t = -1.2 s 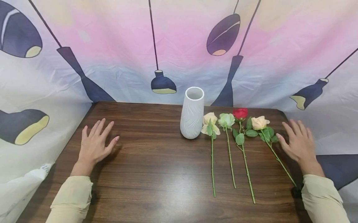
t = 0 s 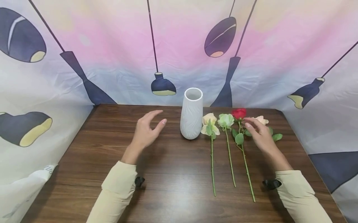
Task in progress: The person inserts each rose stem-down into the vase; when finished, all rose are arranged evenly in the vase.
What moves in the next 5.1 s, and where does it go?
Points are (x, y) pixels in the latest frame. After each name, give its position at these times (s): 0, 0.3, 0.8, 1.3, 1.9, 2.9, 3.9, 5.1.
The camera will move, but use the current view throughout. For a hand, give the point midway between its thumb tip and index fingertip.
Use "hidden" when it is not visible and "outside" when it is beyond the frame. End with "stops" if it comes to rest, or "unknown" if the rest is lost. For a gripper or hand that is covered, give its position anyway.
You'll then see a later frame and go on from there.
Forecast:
peach rose with leaves: (210, 125) (210, 125) (210, 125) (209, 124) (210, 119) (233, 102) (268, 88) (294, 80)
left hand: (159, 116) (174, 107) (186, 96) (192, 97) stops
right hand: (241, 121) (228, 124) (213, 132) (204, 142) (206, 140) (214, 123) (231, 103) (246, 86)

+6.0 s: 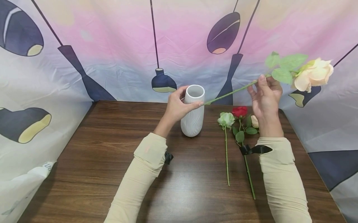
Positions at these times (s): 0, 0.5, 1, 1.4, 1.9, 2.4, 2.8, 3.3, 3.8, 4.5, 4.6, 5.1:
peach rose with leaves: (311, 75) (321, 68) (327, 59) (328, 57) (321, 55) (309, 54) (298, 54) (297, 54) (294, 52) (268, 53) (263, 54) (250, 57)
right hand: (260, 76) (267, 68) (268, 61) (264, 60) (255, 59) (246, 61) (238, 63) (237, 63) (234, 61) (215, 70) (211, 72) (204, 78)

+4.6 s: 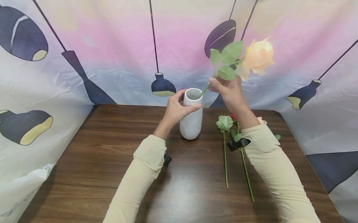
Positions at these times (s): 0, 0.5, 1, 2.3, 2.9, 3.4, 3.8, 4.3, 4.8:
peach rose with leaves: (256, 58) (244, 60) (236, 60) (235, 70) (237, 75) stops
right hand: (207, 75) (200, 81) (196, 82) (203, 88) (206, 95) (218, 116) (223, 127) (222, 134) (220, 137)

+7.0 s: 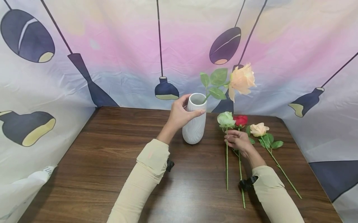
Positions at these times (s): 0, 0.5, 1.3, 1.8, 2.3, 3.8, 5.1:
pale green rose: (226, 121) (227, 118) (238, 106) (249, 101) (262, 95) (327, 63) (294, 57)
right hand: (223, 134) (221, 133) (226, 122) (232, 117) (239, 110) (275, 73) (249, 74)

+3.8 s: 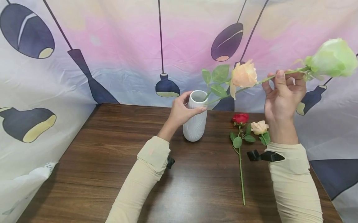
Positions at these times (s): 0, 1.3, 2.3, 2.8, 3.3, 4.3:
pale green rose: (331, 60) (298, 54) (277, 61) (272, 62) (265, 63) (250, 68)
right hand: (278, 70) (251, 71) (239, 72) (236, 74) (230, 77) (220, 81)

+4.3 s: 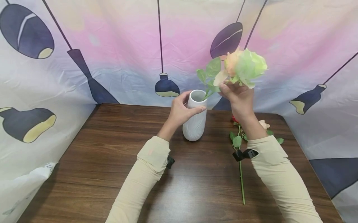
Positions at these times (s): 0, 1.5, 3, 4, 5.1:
pale green rose: (249, 68) (224, 80) (195, 94) stops
right hand: (220, 81) (207, 94) (239, 136) (235, 146) (233, 145)

